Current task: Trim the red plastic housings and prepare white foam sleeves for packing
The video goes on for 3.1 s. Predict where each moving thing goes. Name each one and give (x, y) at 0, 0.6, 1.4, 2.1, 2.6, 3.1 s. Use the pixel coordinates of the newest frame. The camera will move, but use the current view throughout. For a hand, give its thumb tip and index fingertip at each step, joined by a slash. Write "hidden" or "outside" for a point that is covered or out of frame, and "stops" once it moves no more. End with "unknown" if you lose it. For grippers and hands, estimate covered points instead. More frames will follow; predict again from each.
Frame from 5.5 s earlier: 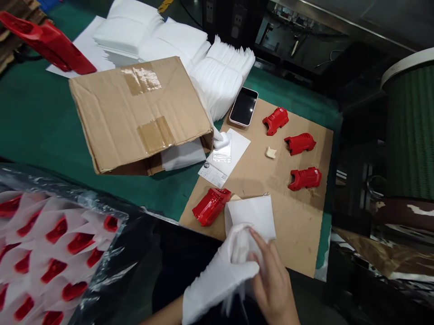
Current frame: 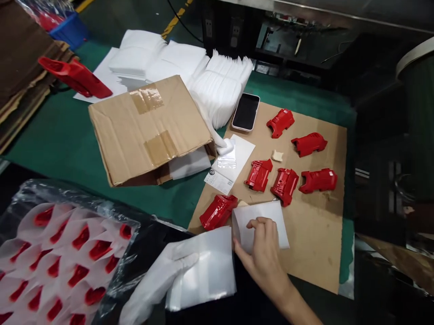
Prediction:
stack of shiny translucent white sleeves: (202, 268) (225, 258) (237, 250) (237, 244) (240, 247) (237, 243)
left hand: (202, 257)/(207, 242) (225, 245)/(229, 237) (231, 241)/(230, 232) (227, 234)/(228, 224) (230, 237)/(229, 230) (231, 235)/(228, 229)
right hand: (242, 234)/(248, 227) (254, 232)/(250, 232) (266, 249)/(263, 247) (274, 257)/(265, 262) (266, 258)/(269, 262) (257, 246)/(266, 258)

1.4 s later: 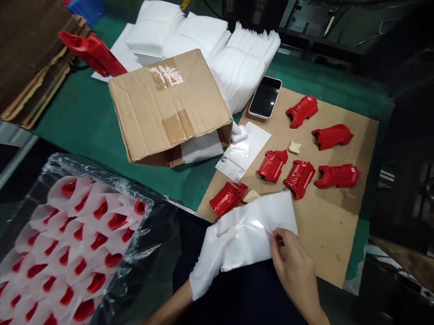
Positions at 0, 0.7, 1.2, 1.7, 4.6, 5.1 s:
stack of shiny translucent white sleeves: (245, 237) (246, 230) (249, 234) (246, 230) (242, 223) (251, 227)
left hand: (240, 227)/(239, 219) (237, 220)/(238, 211) (239, 224)/(238, 217) (240, 222)/(237, 216) (239, 223)/(246, 222) (247, 230)/(248, 223)
right hand: (276, 238)/(273, 236) (284, 247)/(273, 251) (275, 246)/(277, 251) (266, 235)/(274, 247) (265, 237)/(252, 243) (265, 217)/(270, 225)

